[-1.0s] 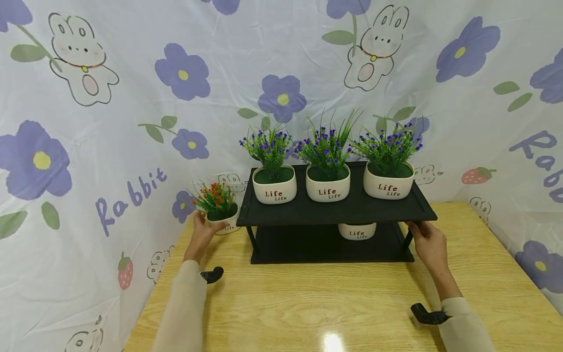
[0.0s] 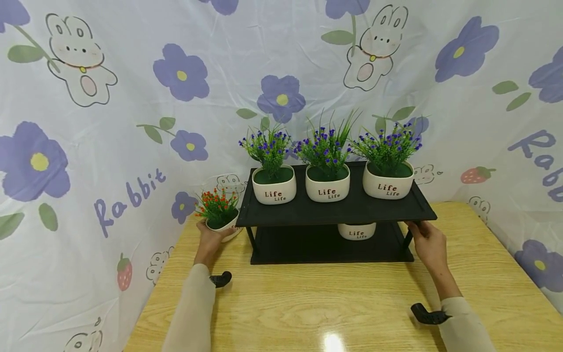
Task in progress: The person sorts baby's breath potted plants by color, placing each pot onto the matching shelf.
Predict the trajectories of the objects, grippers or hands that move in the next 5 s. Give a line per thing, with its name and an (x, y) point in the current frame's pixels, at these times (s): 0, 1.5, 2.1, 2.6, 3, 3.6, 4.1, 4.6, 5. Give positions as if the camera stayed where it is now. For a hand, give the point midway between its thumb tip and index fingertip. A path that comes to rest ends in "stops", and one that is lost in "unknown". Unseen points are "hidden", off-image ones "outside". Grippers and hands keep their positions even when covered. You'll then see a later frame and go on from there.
white pot with orange flowers: (222, 223) (221, 225) (218, 227) (214, 231) (214, 235) (213, 243) (214, 246) (216, 250) (224, 253)
left hand: (215, 221) (214, 221) (210, 225) (205, 229) (204, 230) (205, 238) (209, 243) (212, 247) (218, 249)

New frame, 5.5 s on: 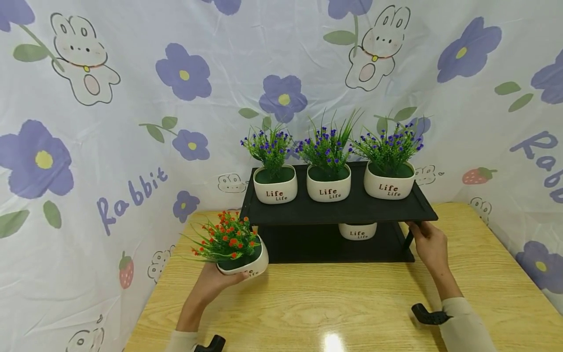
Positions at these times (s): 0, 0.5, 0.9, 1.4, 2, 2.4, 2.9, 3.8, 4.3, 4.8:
white pot with orange flowers: (241, 256) (262, 261) (276, 265) (289, 267) (293, 265) (292, 260) (294, 253) (299, 239) (297, 233) (298, 231)
left hand: (235, 251) (256, 256) (270, 260) (283, 264) (282, 259) (281, 255) (283, 245) (286, 231) (287, 224) (289, 221)

